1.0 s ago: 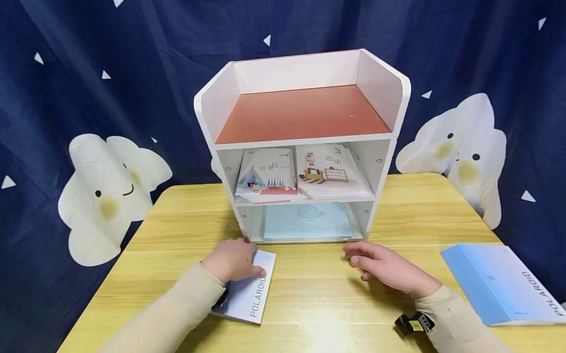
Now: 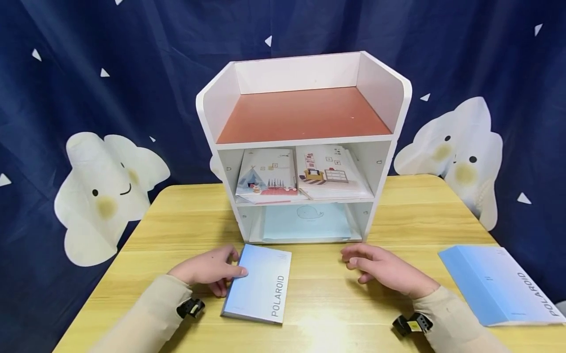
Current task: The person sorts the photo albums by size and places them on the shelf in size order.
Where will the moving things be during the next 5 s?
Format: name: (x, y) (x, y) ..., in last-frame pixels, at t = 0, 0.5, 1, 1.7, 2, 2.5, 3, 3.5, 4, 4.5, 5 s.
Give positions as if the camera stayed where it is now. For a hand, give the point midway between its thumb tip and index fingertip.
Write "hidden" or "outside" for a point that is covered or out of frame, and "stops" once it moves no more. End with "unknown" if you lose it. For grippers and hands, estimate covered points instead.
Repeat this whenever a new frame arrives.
blue and white Polaroid photo album: (259, 283) (292, 282) (311, 284) (310, 283) (308, 286) (308, 278) (308, 275) (308, 270) (302, 226) (295, 186) (277, 160)
left hand: (241, 269) (272, 267) (286, 261) (284, 262) (285, 263) (286, 259) (290, 259) (287, 253) (277, 243) (259, 205) (237, 176)
right hand: (345, 257) (343, 259) (340, 258) (334, 256) (320, 279) (322, 272) (323, 271) (325, 268) (327, 222) (331, 173) (311, 156)

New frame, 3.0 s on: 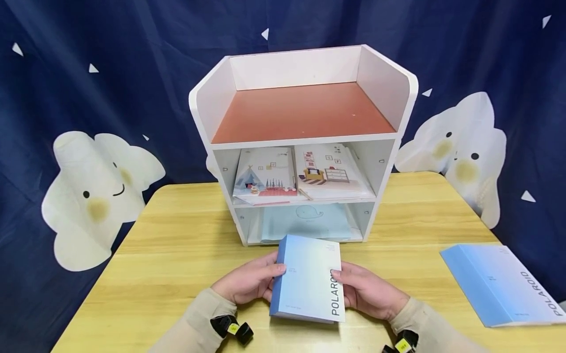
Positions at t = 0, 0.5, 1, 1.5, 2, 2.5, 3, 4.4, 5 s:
blue and white Polaroid photo album: (309, 278) (309, 274) (305, 228) (301, 185) (281, 161) (265, 149) (261, 141) (257, 123) (259, 113)
left hand: (290, 262) (287, 256) (277, 249) (258, 211) (234, 179) (215, 168) (217, 156) (245, 177) (251, 168)
right hand: (324, 274) (326, 271) (329, 226) (334, 175) (313, 157) (313, 193) (259, 214) (275, 182) (265, 179)

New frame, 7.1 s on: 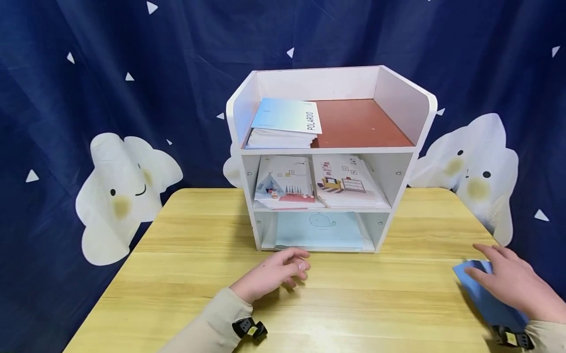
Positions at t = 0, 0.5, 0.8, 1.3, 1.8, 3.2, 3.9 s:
blue and white Polaroid photo album: (513, 300) (502, 299) (496, 298) (454, 301) (451, 299) (337, 292) (332, 283)
left hand: (307, 262) (303, 266) (304, 267) (303, 266) (304, 267) (299, 264) (294, 259)

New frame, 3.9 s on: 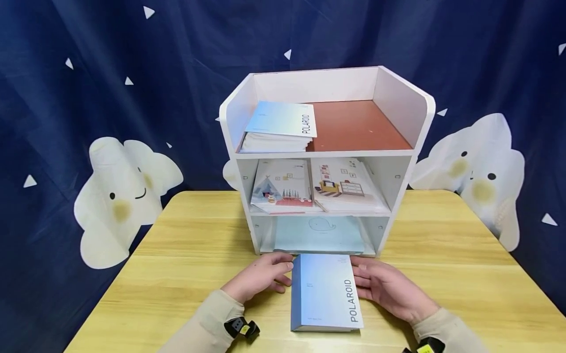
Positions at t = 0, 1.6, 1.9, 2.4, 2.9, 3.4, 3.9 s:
blue and white Polaroid photo album: (325, 291) (333, 280) (348, 257) (375, 199) (382, 162) (371, 137) hidden
left hand: (292, 263) (308, 258) (310, 232) (328, 169) (341, 142) (342, 156) unknown
right hand: (351, 265) (369, 248) (409, 219) (407, 249) (371, 206) (359, 176) unknown

